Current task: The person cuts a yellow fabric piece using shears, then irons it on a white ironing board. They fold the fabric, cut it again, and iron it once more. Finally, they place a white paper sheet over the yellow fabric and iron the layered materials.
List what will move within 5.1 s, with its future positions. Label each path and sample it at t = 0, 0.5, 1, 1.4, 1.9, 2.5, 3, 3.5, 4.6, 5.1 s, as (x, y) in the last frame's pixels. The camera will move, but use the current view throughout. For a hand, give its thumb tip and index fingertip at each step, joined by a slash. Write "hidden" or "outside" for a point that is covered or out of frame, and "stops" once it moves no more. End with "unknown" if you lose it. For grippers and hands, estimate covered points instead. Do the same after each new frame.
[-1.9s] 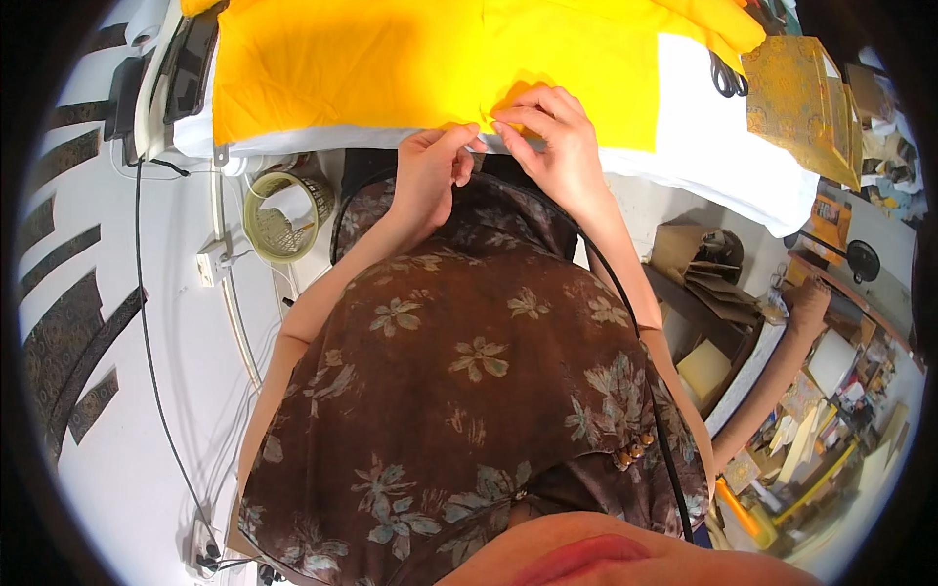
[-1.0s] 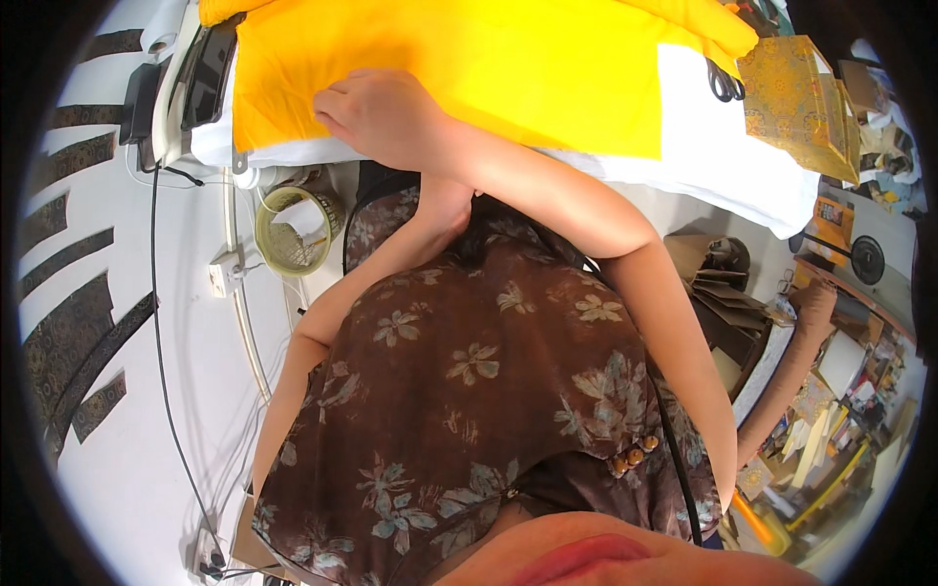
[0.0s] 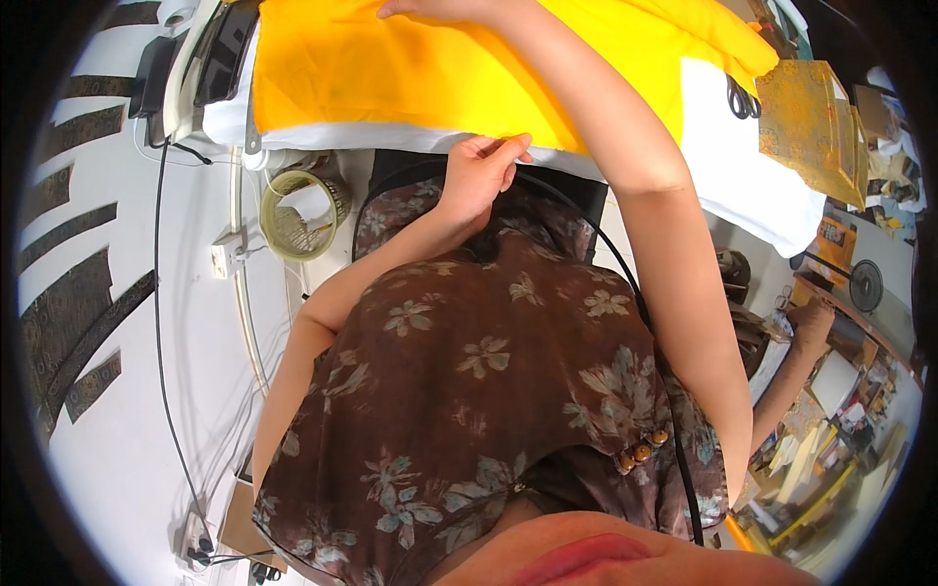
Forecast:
black tailor's shears: (739, 92) (739, 92) (739, 92) (739, 92) (739, 92) (740, 106) (766, 144) (627, 133) (381, 117) (385, 113)
cut piece of yellow fabric: (388, 64) (386, 60) (388, 61) (389, 64) (397, 64) (395, 60) (395, 60) (394, 47) (420, 11) (424, 11)
left hand: (524, 140)/(529, 146) (522, 148)/(526, 154) (521, 145)/(524, 156) (517, 150)/(522, 159) (510, 140)/(514, 152) (430, 101)/(428, 63) (413, 101)/(406, 52) (312, 100)/(322, 81) (358, 66)/(362, 53) (358, 63)/(365, 52)
right hand: outside (488, 124)/(491, 103) (515, 131)/(511, 120) (520, 145)/(512, 129) (707, 75)/(711, 66) (741, 124)/(754, 108) (780, 179)/(783, 183) (648, 231)/(620, 157) (388, 139)/(399, 184) (381, 138)/(386, 175)

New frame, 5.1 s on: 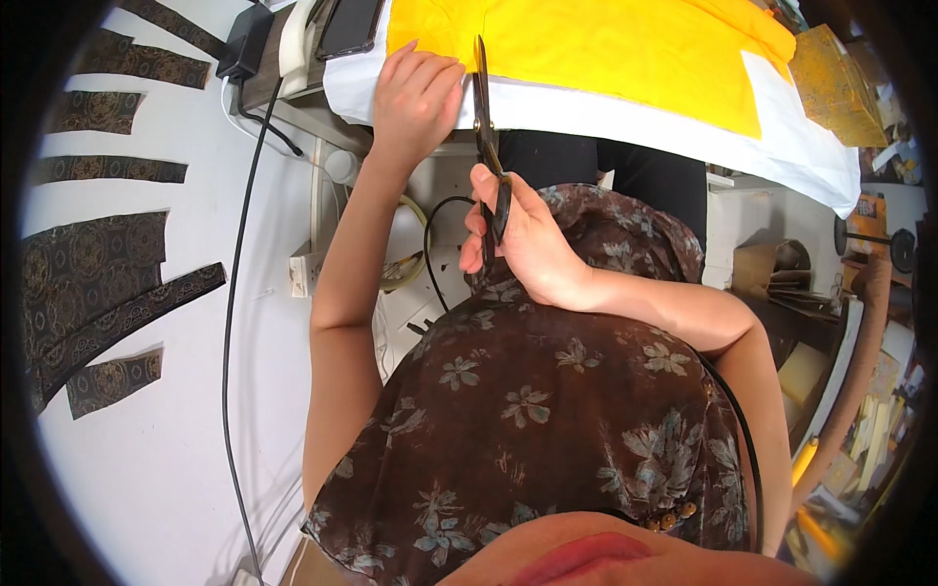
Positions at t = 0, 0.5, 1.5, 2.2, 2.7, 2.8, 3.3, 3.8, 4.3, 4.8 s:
black tailor's shears: (487, 144) (486, 142) (495, 131) (488, 144) (498, 135) (498, 128) (497, 124) (499, 132) (516, 161) (641, 245)
cut piece of yellow fabric: (520, 32) (516, 32) (523, 33) (520, 40) (524, 41) (526, 41) (529, 49) (531, 54) (509, 43) (509, 43)
left hand: (452, 78)/(460, 69) (454, 75)/(462, 63) (452, 71)/(462, 60) (445, 79)/(454, 62) (437, 78)/(441, 61) (442, 74)/(446, 59) (448, 78)/(460, 65) (452, 82)/(464, 69) (439, 102)/(457, 75) outside
right hand: (477, 166)/(474, 201) (482, 169)/(482, 210) (485, 157)/(487, 194) (481, 177)/(480, 210) (490, 163)/(486, 196) (491, 155)/(487, 189) (486, 155)/(484, 186) (494, 158)/(484, 192) (517, 202)/(509, 226) (616, 310)/(632, 287)

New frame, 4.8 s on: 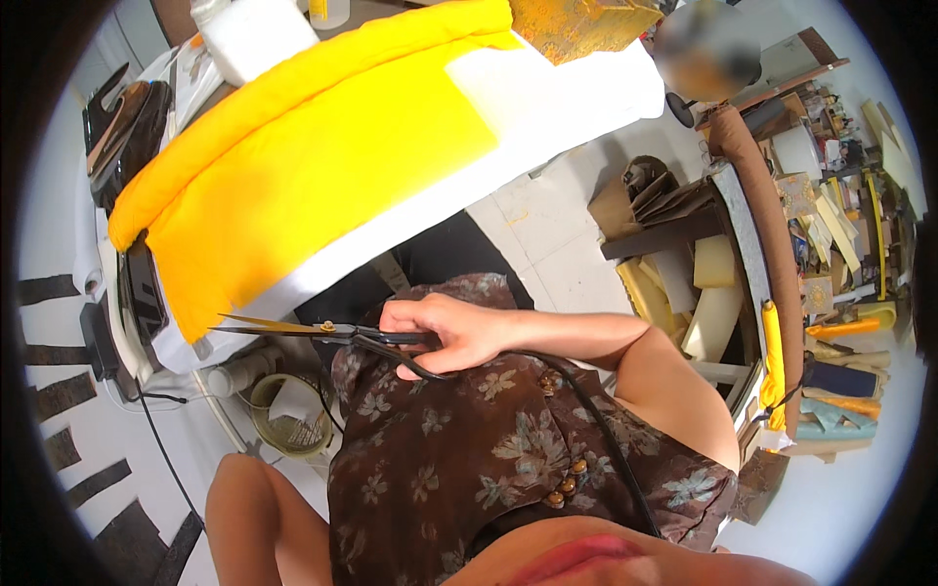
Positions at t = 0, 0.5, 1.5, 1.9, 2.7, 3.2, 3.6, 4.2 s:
black tailor's shears: (344, 334) (353, 305) (349, 322) (350, 322) (367, 287) (358, 288) stops
left hand: outside outside outside outside (204, 366)/(208, 350) (202, 350)/(208, 333) (206, 358)/(209, 348) (222, 413)/(233, 414)
right hand: (404, 372)/(404, 346) (415, 354)/(413, 326) (416, 365)/(404, 339) (414, 364)/(409, 337) (426, 337)/(412, 318) (417, 338)/(401, 320) (419, 335)/(400, 317) (412, 328)/(395, 313)

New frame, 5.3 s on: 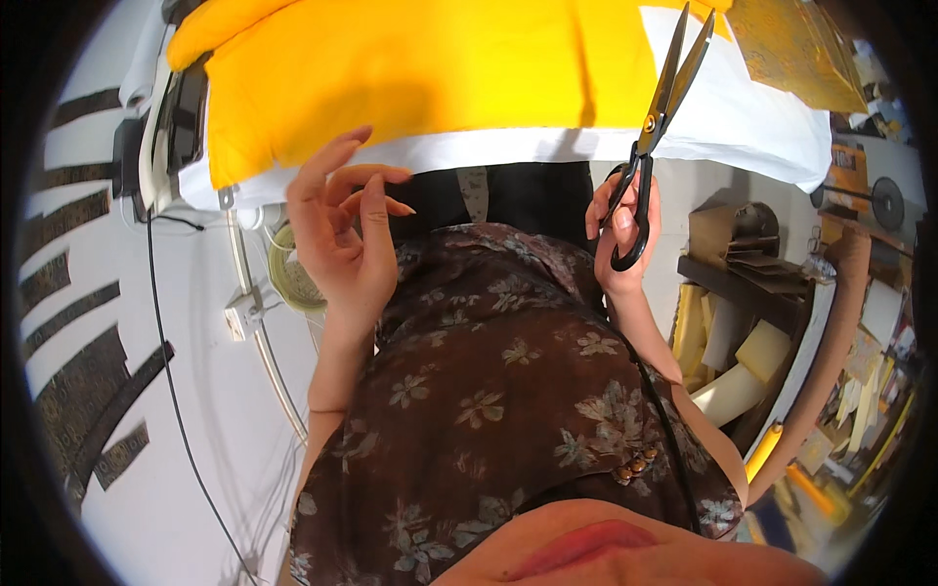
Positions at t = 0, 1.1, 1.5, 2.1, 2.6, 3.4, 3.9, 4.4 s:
black tailor's shears: (645, 144) (578, 149) (541, 156) (689, 88) (732, 84) (789, 79) stops
roll of yellow fabric: (242, 18) (242, 18) (242, 18) (242, 18) outside outside outside outside
left hand: (354, 184)/(383, 195) (527, 159)/(529, 104) (667, 340)/(712, 316) (397, 98)/(404, 74) outside outside outside (440, 68)/(443, 21)
right hand: (617, 210)/(619, 185) (574, 224)/(574, 199) (545, 232)/(547, 204) (666, 154)/(687, 131) (749, 123)/(747, 98) (601, 117)/(601, 74) (615, 123)/(617, 93) (761, 82)/(765, 70)

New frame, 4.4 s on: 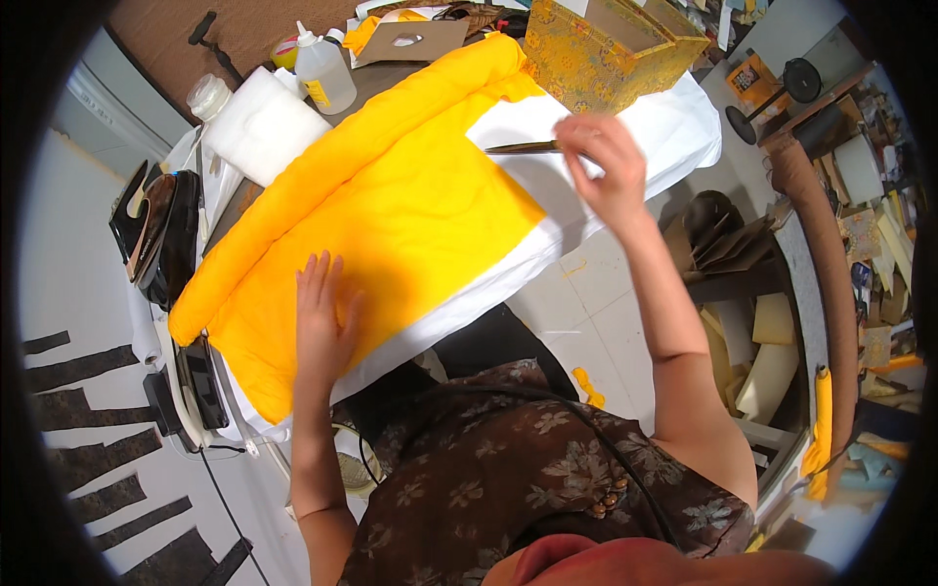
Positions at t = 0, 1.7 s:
right hand: (569, 146)/(562, 135) (594, 16)/(604, 22)

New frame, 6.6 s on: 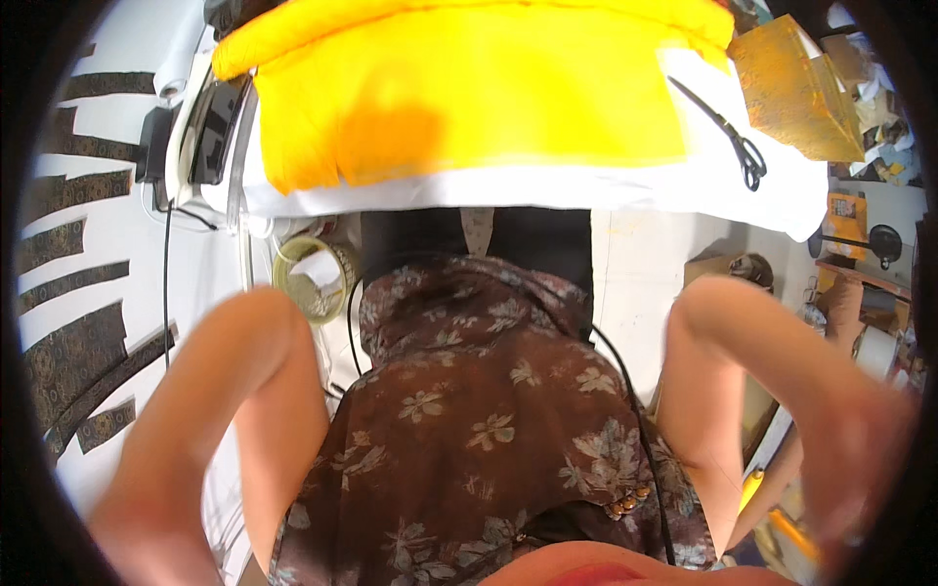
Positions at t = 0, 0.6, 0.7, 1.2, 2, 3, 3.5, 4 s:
cut piece of yellow fabric: (381, 114) (381, 114) (428, 103) (590, 87) (612, 102) (597, 105) stops

